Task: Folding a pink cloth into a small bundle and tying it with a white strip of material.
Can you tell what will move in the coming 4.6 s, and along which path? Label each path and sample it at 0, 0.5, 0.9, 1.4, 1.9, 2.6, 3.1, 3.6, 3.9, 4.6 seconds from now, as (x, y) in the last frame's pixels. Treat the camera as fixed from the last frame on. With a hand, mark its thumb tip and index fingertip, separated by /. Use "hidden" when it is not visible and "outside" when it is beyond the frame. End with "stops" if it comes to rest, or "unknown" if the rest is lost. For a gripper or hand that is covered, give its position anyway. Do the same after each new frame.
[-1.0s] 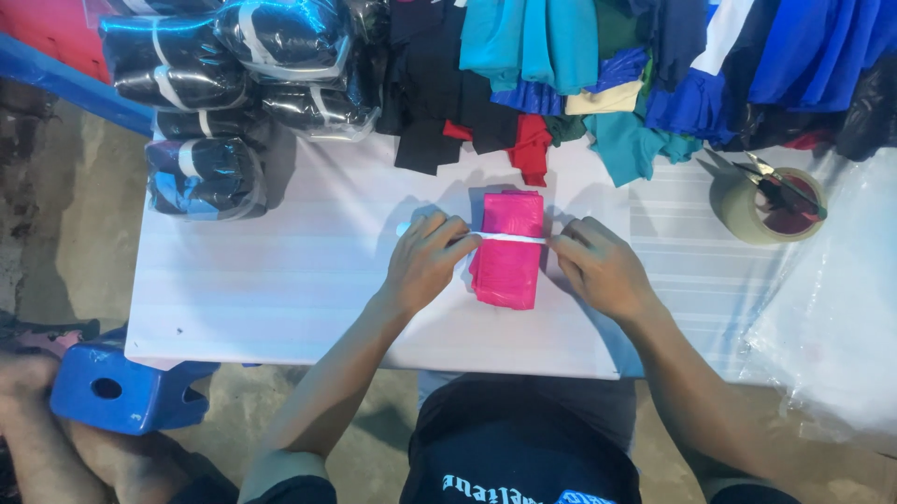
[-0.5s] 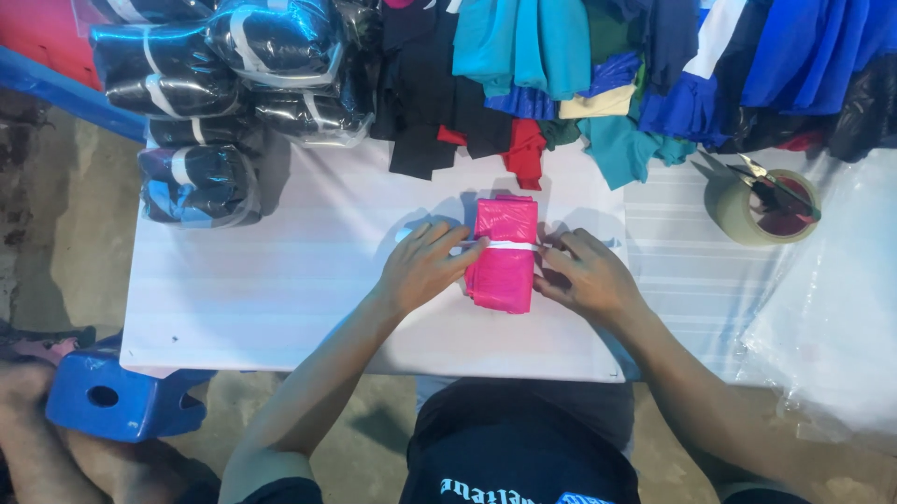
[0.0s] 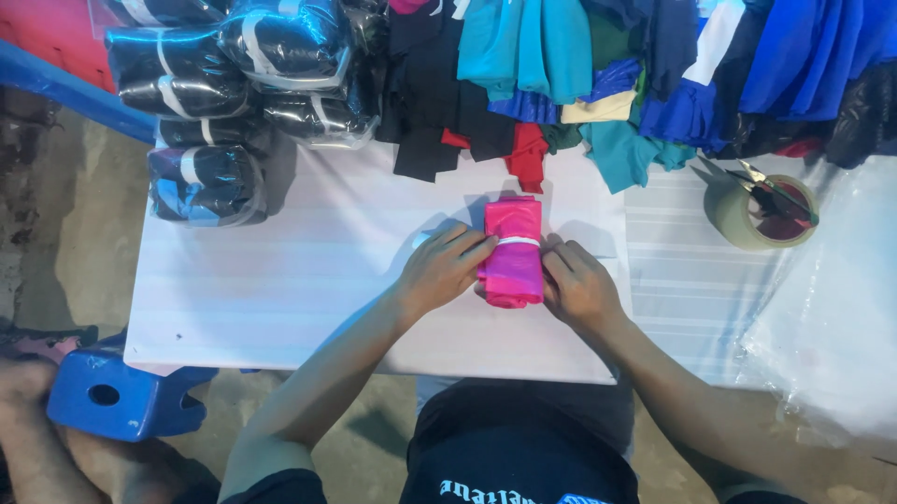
pink cloth: (513, 252) (525, 239) (524, 264) (530, 264) (530, 258) (512, 261) stops
white fabric strip: (517, 241) (518, 220) (536, 251) (560, 293) (533, 244) (535, 222) (515, 250) stops
left hand: (485, 261)/(499, 243) (502, 254)/(505, 226) (531, 255)/(507, 251) (528, 261)/(513, 235) (514, 256)/(523, 232) (500, 265)/(529, 232) (521, 259)/(527, 243) (519, 256)/(523, 242) (516, 255)/(524, 241) (514, 250)/(523, 241)
right hand: (522, 274)/(537, 268) (545, 252)/(541, 263) (536, 274)/(543, 293) (534, 294)/(555, 302) (550, 246)/(525, 234) (552, 280)/(530, 224) (520, 256)/(516, 235) (528, 247)/(524, 246) (525, 265)/(529, 231) (516, 257)/(522, 256)

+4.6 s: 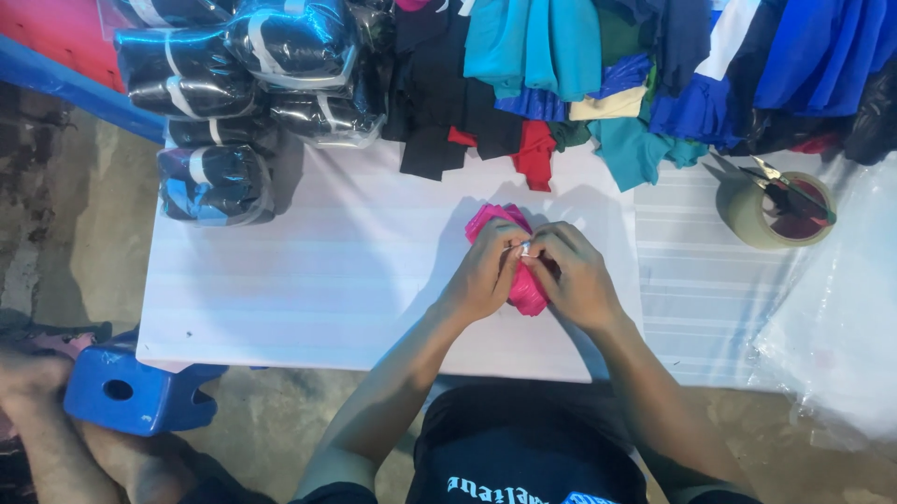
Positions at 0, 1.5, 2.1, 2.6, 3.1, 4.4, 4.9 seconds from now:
pink cloth: (514, 262) (528, 273) stops
white fabric strip: (524, 249) (544, 248) (556, 253) (537, 256) (527, 268) (530, 263) (525, 270)
left hand: (522, 249)/(531, 240) (549, 266)/(537, 263) (545, 260)/(549, 263) (527, 262)/(544, 241) (525, 262)/(535, 259) (522, 262)/(536, 255) (490, 273)/(507, 271)
right hand: (524, 256)/(531, 254) (565, 223)/(563, 234) (554, 226)/(559, 238) (537, 288)/(546, 238) (546, 245)/(540, 252) (538, 257)/(540, 253) (553, 252)/(570, 270)

